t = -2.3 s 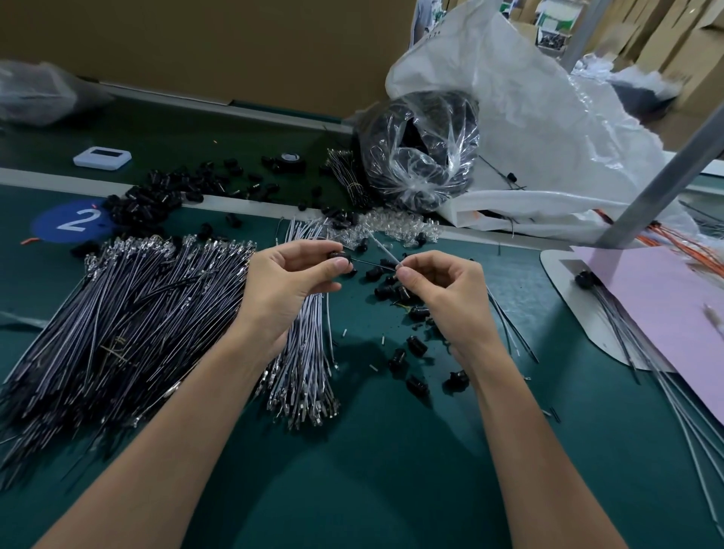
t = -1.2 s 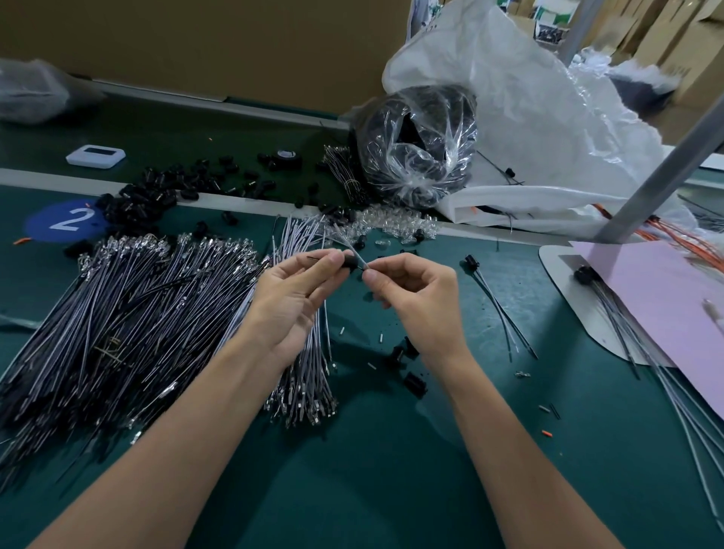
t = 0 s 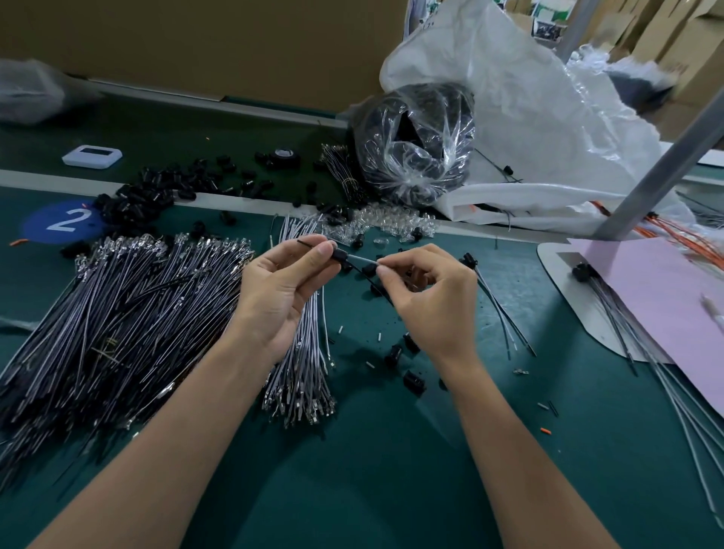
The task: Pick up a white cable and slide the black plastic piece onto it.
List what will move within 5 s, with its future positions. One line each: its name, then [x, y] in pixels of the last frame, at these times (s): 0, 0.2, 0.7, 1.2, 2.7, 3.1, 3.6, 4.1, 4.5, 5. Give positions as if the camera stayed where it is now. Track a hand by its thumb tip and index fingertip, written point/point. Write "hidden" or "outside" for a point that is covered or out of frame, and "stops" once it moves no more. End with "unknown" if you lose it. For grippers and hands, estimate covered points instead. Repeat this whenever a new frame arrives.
black plastic socket: [338, 255] [344, 253] [362, 271] [386, 254] [347, 260] stops
white cable: [373, 263] [365, 265] [344, 265] [333, 238] [357, 305] stops
black cable: [364, 272] [362, 266] [342, 266] [333, 240] [373, 315] [374, 314] [375, 313] [370, 310] stops
left hand: [327, 250]/[327, 242] [334, 253]/[334, 243] [350, 267]/[350, 262] [289, 230]/[290, 229] [332, 237]/[343, 224] [333, 234]/[337, 232] [334, 240]/[342, 228] [338, 245]/[346, 234] stops
right hand: [381, 268]/[381, 267] [372, 272]/[373, 275] [356, 278]/[362, 258] [384, 261]/[393, 251] [344, 278]/[341, 287] [343, 278]/[339, 284] [350, 275]/[345, 282] stops

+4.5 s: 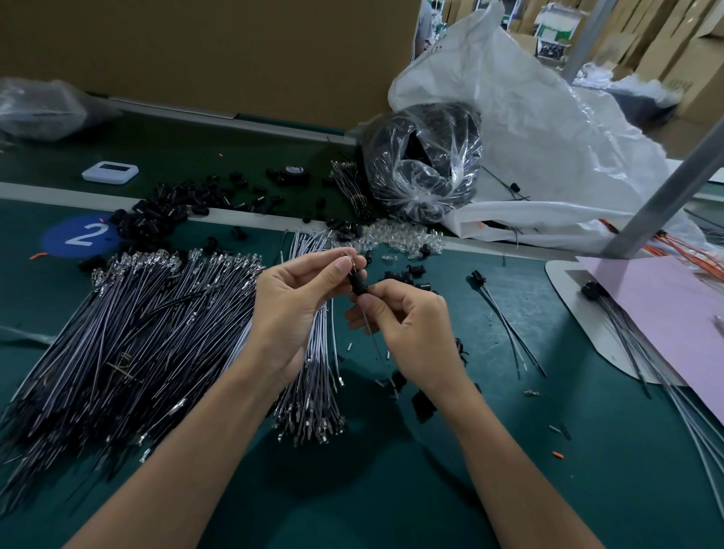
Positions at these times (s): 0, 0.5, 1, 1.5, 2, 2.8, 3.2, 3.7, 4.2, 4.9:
black plastic socket: [358, 283] [357, 283] [356, 284] [357, 284] [358, 283] [371, 265] [369, 265] [367, 268] [366, 267] [351, 251]
white cable: [369, 326] [369, 326] [372, 327] [375, 327] [376, 327] [386, 327] [385, 327] [384, 328] [380, 328] [367, 299]
black cable: [380, 331] [379, 331] [379, 332] [380, 333] [380, 334] [393, 327] [392, 326] [391, 328] [388, 328] [366, 295]
left hand: [351, 264]/[359, 253] [352, 266]/[358, 257] [350, 266]/[358, 256] [348, 267]/[358, 257] [351, 267]/[354, 260] [371, 281]/[373, 264] [380, 285]/[379, 248] [385, 290]/[385, 254] [383, 287]/[383, 251] [369, 269]/[364, 235]
right hand: [360, 296]/[352, 302] [363, 296]/[352, 301] [359, 302]/[355, 306] [363, 299]/[358, 305] [362, 300]/[357, 302] [369, 287]/[363, 284] [370, 284]/[363, 282] [369, 282]/[362, 281] [367, 287]/[358, 289] [354, 294]/[355, 304]

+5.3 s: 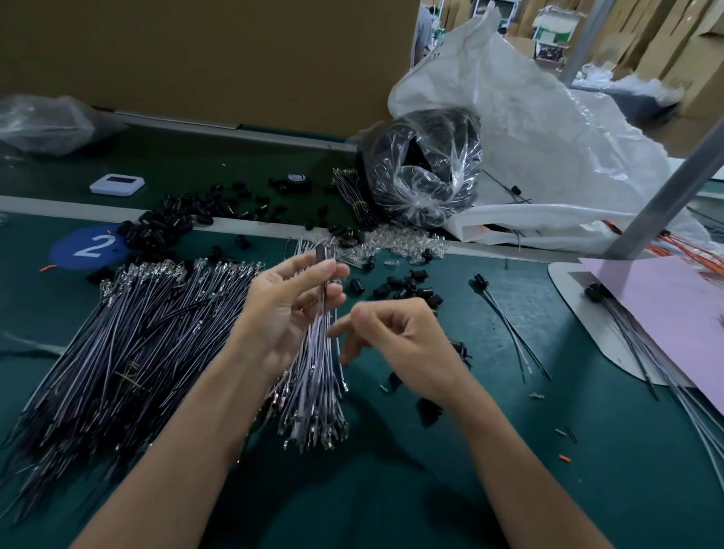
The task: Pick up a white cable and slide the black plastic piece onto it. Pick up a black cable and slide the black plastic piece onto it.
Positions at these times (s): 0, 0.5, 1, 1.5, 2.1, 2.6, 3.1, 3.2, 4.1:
black plastic socket: [324, 254] [356, 283] [360, 287] [372, 304] [382, 319] [548, 249] [463, 280] stops
white cable: [320, 323] [336, 345] [334, 351] [340, 357] [409, 308] [490, 251] [497, 323] stops
black cable: [315, 323] hidden hidden hidden hidden [490, 247] [504, 324] stops
small clear plastic cap: hidden [393, 247] [378, 269] [381, 302] [390, 315] hidden hidden hidden hidden
left hand: [332, 267]/[330, 255] [352, 297]/[358, 284] [363, 298]/[367, 283] [370, 314]/[379, 291] [382, 329]/[392, 308] [270, 234]/[310, 245] [263, 239]/[304, 256] [263, 239]/[302, 257] [215, 306]/[225, 286]
right hand: [349, 303]/[330, 327] [396, 247]/[392, 248] [376, 272]/[377, 268] [377, 303]/[383, 292] [388, 320]/[396, 316] [565, 224]/[543, 235] [485, 254]/[488, 262] [454, 255]/[454, 261] [400, 316]/[378, 297]

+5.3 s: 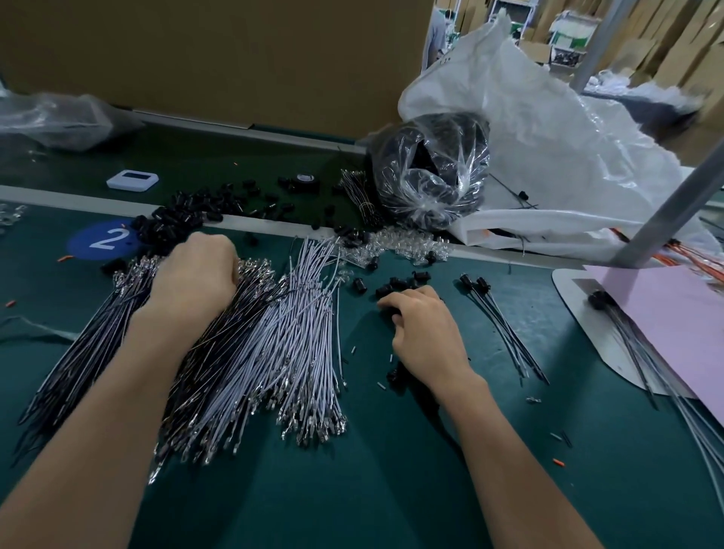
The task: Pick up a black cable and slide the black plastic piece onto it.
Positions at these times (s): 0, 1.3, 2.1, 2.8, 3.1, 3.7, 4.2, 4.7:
white cable: hidden [387, 284] [365, 288] [376, 270] [376, 268] [374, 283] [382, 279] [443, 259]
black cable: hidden [343, 294] [345, 293] [373, 286] [371, 273] [371, 285] [380, 282] [440, 259]
left hand: [213, 277]/[234, 277] [344, 258]/[349, 258] [344, 258]/[341, 249] [383, 300]/[404, 316] [389, 304]/[409, 314] [347, 251]/[358, 244] [363, 256]/[376, 254] [386, 282]/[389, 271]
right hand: [403, 317]/[380, 294] [385, 289]/[385, 277] [363, 299]/[360, 294] [379, 283]/[375, 283] [383, 281]/[378, 279] [378, 291]/[373, 284] [383, 283]/[381, 283] [439, 259]/[441, 257]

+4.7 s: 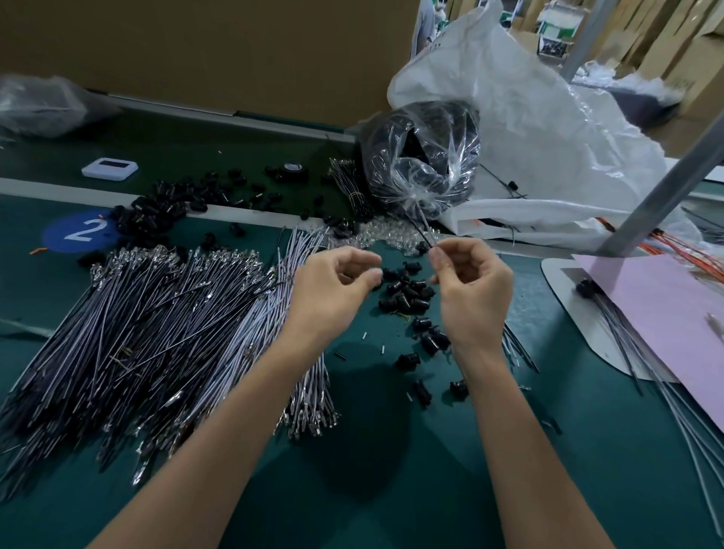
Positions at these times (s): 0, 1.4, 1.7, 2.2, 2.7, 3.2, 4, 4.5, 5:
white cable: [436, 249] [399, 260] [385, 268] [378, 274] [374, 276] [374, 277] [373, 276] [376, 277] [377, 242]
black cable: [432, 249] [390, 265] [380, 273] [370, 285] [371, 279] [371, 280] [370, 279] [375, 279] [381, 247]
black plastic socket: hidden [354, 254] [374, 269] [332, 254] [330, 250] [331, 251] [357, 265] [368, 273] [444, 240]
left hand: [378, 272]/[381, 261] [348, 254]/[348, 246] [373, 271]/[374, 262] [324, 250]/[325, 237] [321, 248]/[322, 237] [321, 248]/[321, 238] [347, 257]/[344, 245] [355, 259]/[357, 258] [310, 228]/[331, 238]
right hand: [431, 249]/[433, 247] [397, 266]/[396, 267] [383, 273]/[382, 274] [381, 279]/[377, 278] [382, 280]/[379, 281] [382, 282]/[378, 283] [375, 277]/[373, 280] [365, 282]/[375, 277] [431, 245]/[435, 238]

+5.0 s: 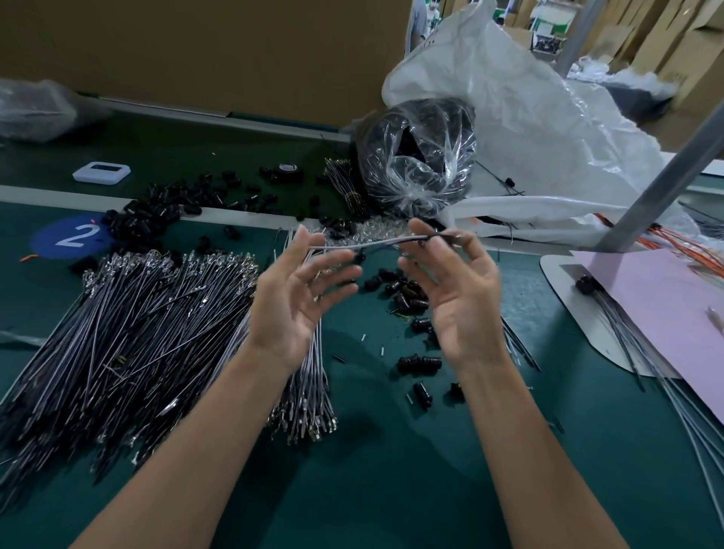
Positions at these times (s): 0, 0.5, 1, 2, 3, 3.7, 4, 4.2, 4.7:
white cable: [373, 242] [394, 326] [383, 325] [384, 326] [386, 326] [380, 326] [388, 325] [381, 319] [366, 321]
black cable: [378, 248] [399, 328] [385, 326] [386, 328] [389, 330] [385, 329] [393, 324] [387, 319] [368, 326]
black plastic socket: [441, 239] [380, 262] [359, 260] [359, 270] [359, 273] [354, 276] [365, 259] [358, 251] [344, 238]
left hand: [305, 229]/[326, 239] [379, 271]/[379, 255] [363, 259]/[358, 245] [353, 255]/[358, 247] [353, 258]/[362, 249] [358, 263]/[360, 257] [380, 271]/[382, 257] [372, 267]/[374, 247] [355, 250]/[362, 243]
right hand: [429, 244]/[432, 237] [369, 275]/[387, 258] [356, 290]/[358, 287] [356, 287]/[360, 286] [359, 292]/[359, 287] [354, 291]/[352, 289] [366, 278]/[364, 276] [359, 279]/[360, 280] [344, 290]/[355, 301]

